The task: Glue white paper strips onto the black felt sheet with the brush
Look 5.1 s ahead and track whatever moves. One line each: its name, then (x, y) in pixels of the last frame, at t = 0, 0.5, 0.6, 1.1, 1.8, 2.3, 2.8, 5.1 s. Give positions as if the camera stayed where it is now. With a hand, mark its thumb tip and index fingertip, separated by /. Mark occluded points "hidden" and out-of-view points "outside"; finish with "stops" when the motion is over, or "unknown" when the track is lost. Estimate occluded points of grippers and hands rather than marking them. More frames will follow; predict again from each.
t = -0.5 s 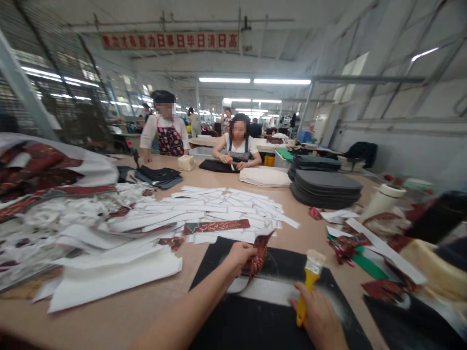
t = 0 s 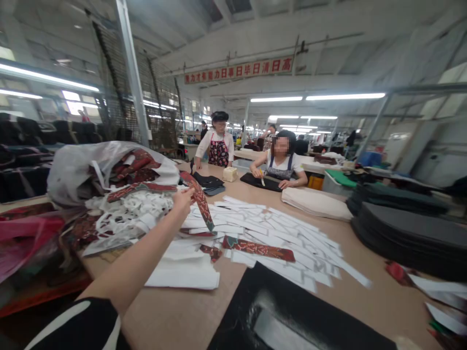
yellow-handled glue brush: outside outside outside (271, 304) outside outside (241, 296) (241, 327)
red patterned strip with white backing: (200, 199) (144, 188) stops
white paper strip: hidden hidden hidden hidden hidden hidden (173, 272) (218, 301)
left hand: (196, 186)/(197, 187) (224, 233)/(228, 228) (241, 272)/(247, 266) outside outside outside/(269, 346) (201, 288)/(203, 281) (223, 287)/(224, 261)

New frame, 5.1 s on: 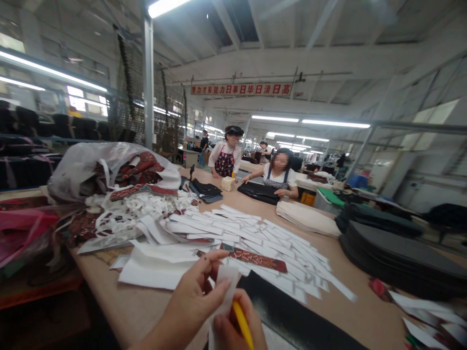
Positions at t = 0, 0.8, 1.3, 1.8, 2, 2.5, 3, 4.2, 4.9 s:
yellow-handled glue brush: (242, 322) outside outside outside outside outside outside hidden outside
white paper strip: (223, 297) outside outside outside outside outside outside outside outside
left hand: (229, 282)/(229, 261) (256, 309)/(253, 306) (255, 323)/(251, 327) (252, 322)/(250, 327) (253, 322)/(250, 328) (255, 321)/(249, 328) (257, 326)/(266, 320) outside outside
right hand: (218, 318)/(218, 298) outside outside outside outside outside outside unknown

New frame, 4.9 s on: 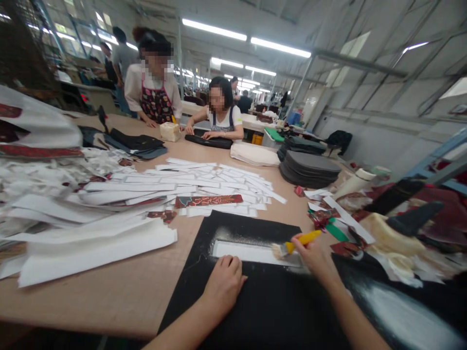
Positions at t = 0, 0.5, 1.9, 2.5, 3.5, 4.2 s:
yellow-handled glue brush: (295, 244) (222, 245) (316, 255) (317, 246) (313, 253) (302, 248)
left hand: (243, 275)/(242, 266) (253, 277)/(246, 264) (250, 269)/(251, 261) (259, 258)/(253, 263) (291, 251)/(291, 254) (284, 244)/(285, 245)
right hand: (293, 239)/(294, 245) (223, 240)/(221, 241) (316, 252)/(311, 253) (317, 244)/(313, 245) (311, 257)/(303, 249) (299, 257)/(294, 250)

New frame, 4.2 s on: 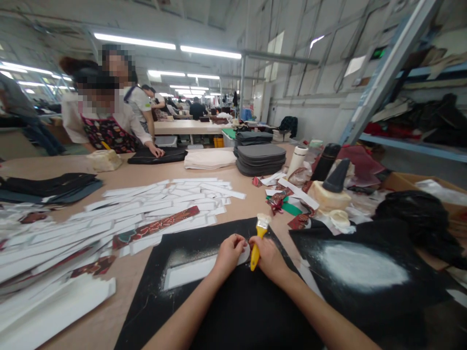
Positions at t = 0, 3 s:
yellow-handled glue brush: (258, 240) (244, 243)
white paper strip: (204, 268) outside
left hand: (241, 242)/(244, 243) (180, 275)/(184, 271)
right hand: (258, 249)/(251, 245) (243, 258)/(234, 253)

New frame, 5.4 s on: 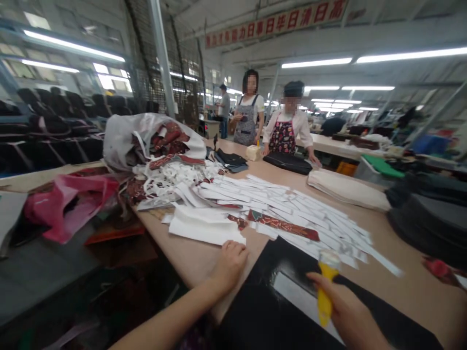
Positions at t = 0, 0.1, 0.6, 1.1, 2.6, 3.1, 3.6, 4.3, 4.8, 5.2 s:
yellow-handled glue brush: (326, 285) (288, 271) (247, 233) (242, 229) (242, 245) (243, 237) (351, 311) outside outside outside
white paper strip: (207, 229) (207, 229) (207, 229) (207, 229) (205, 230) (92, 184) (319, 276) (342, 330) (337, 328) (329, 320)
left hand: (247, 258)/(251, 256) (235, 250)/(237, 249) (230, 249)/(231, 250) (230, 253)/(232, 254) (213, 223)/(216, 223) (128, 188)/(126, 183) (313, 246)/(302, 243) (282, 283)/(278, 286) stops
right hand: (312, 290)/(297, 278) (289, 278)/(276, 270) (239, 233)/(237, 231) (235, 228)/(236, 230) (241, 252)/(237, 251) (234, 245)/(233, 243) (329, 315)/(326, 293) outside outside outside

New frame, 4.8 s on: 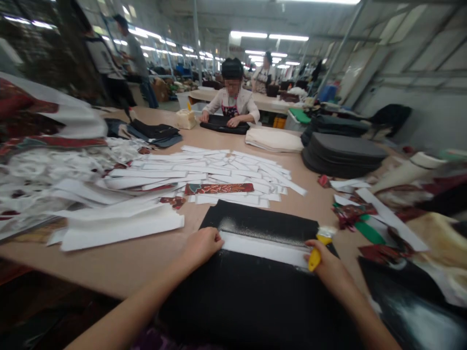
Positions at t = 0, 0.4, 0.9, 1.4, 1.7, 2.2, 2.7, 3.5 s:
yellow-handled glue brush: (319, 249) (319, 250) (289, 244) (328, 257) (321, 237) (220, 229) (262, 218) (321, 249)
left hand: (222, 240)/(218, 244) (222, 239)/(217, 244) (231, 247)/(237, 243) (235, 255)/(240, 247) (241, 258)/(243, 250) (251, 266)/(248, 252) (251, 267)/(249, 258) (252, 255)/(256, 252)
right hand: (309, 255)/(306, 246) (317, 259)/(307, 245) (282, 247)/(273, 232) (336, 253)/(330, 254) (315, 233)/(314, 236) (219, 222)/(222, 223) (259, 221)/(262, 223) (326, 241)/(324, 249)

